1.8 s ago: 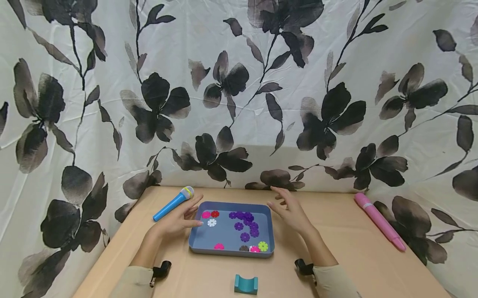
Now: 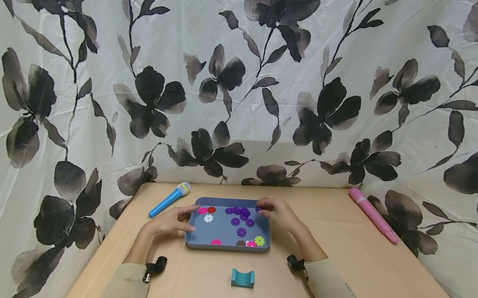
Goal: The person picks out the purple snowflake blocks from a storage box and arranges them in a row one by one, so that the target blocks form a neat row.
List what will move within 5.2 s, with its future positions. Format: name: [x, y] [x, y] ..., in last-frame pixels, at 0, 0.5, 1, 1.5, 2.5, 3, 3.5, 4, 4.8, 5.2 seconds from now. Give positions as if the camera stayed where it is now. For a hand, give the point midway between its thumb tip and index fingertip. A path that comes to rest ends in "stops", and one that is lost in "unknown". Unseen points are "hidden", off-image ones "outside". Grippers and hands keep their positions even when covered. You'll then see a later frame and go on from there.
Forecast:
purple snowflake block: [258, 209] [275, 208] [278, 219] stops
purple snowflake block: [250, 223] [250, 223] [250, 223] [250, 223] [250, 223] [250, 223] [250, 222] [251, 224] [254, 216] [263, 211]
right hand: [255, 211] [273, 210] [276, 222] [275, 224] [254, 207] [246, 213] [246, 224] [247, 227] [252, 218] [261, 213]

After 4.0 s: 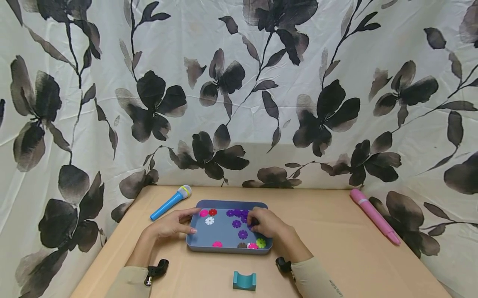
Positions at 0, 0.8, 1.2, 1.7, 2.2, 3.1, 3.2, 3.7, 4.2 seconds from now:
purple snowflake block: [252, 226] [255, 218] [264, 213] [278, 210] [290, 216] [288, 223] stops
right hand: [249, 229] [253, 220] [263, 215] [276, 213] [289, 218] [286, 227] [285, 226] [279, 208] [258, 209]

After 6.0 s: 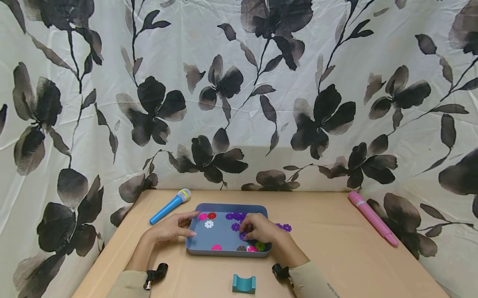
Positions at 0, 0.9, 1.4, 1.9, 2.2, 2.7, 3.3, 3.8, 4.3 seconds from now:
purple snowflake block: [243, 236] [254, 222] [273, 211] [287, 214] [293, 217] [296, 224] [296, 226] stops
right hand: [241, 238] [251, 223] [270, 213] [286, 215] [293, 218] [295, 228] [294, 229] [294, 228] [283, 213]

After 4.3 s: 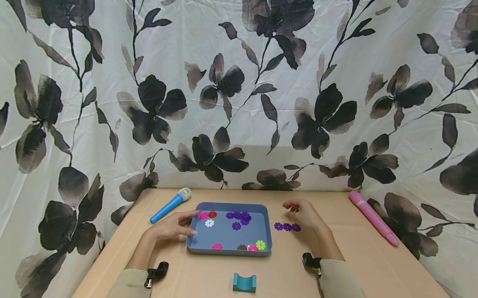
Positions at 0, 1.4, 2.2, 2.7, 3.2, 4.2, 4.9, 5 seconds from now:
purple snowflake block: [237, 226] [237, 226] [239, 229] [240, 234] [242, 233] [258, 217] [282, 211] [286, 210]
right hand: [284, 212] [239, 224] [236, 232] [240, 236] [240, 235] [256, 220] [281, 212] [284, 212]

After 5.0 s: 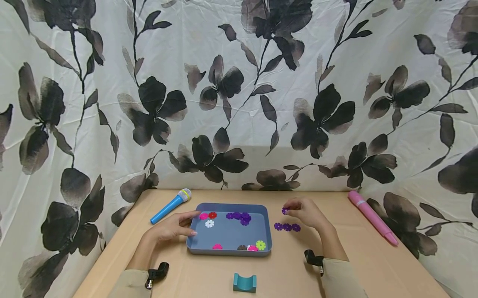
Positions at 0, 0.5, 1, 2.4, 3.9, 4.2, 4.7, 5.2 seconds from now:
purple snowflake block: [285, 210] [296, 214] [304, 221] [305, 227] stops
right hand: [284, 212] [295, 214] [305, 223] [302, 220] [246, 215] [243, 217] [243, 219] [243, 224]

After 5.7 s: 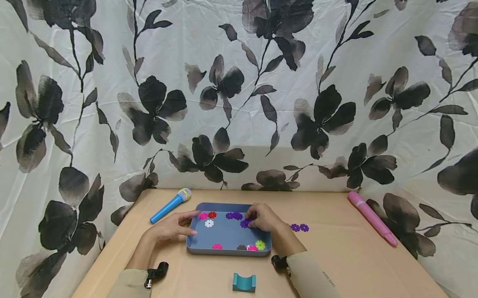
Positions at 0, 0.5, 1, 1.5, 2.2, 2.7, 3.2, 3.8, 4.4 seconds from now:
purple snowflake block: [247, 220] [247, 221] [248, 220] [259, 217] [285, 207] [297, 210] [309, 219] [313, 226] [313, 226]
right hand: [245, 224] [246, 223] [246, 222] [256, 218] [284, 209] [297, 212] [310, 220] [313, 229] [313, 229]

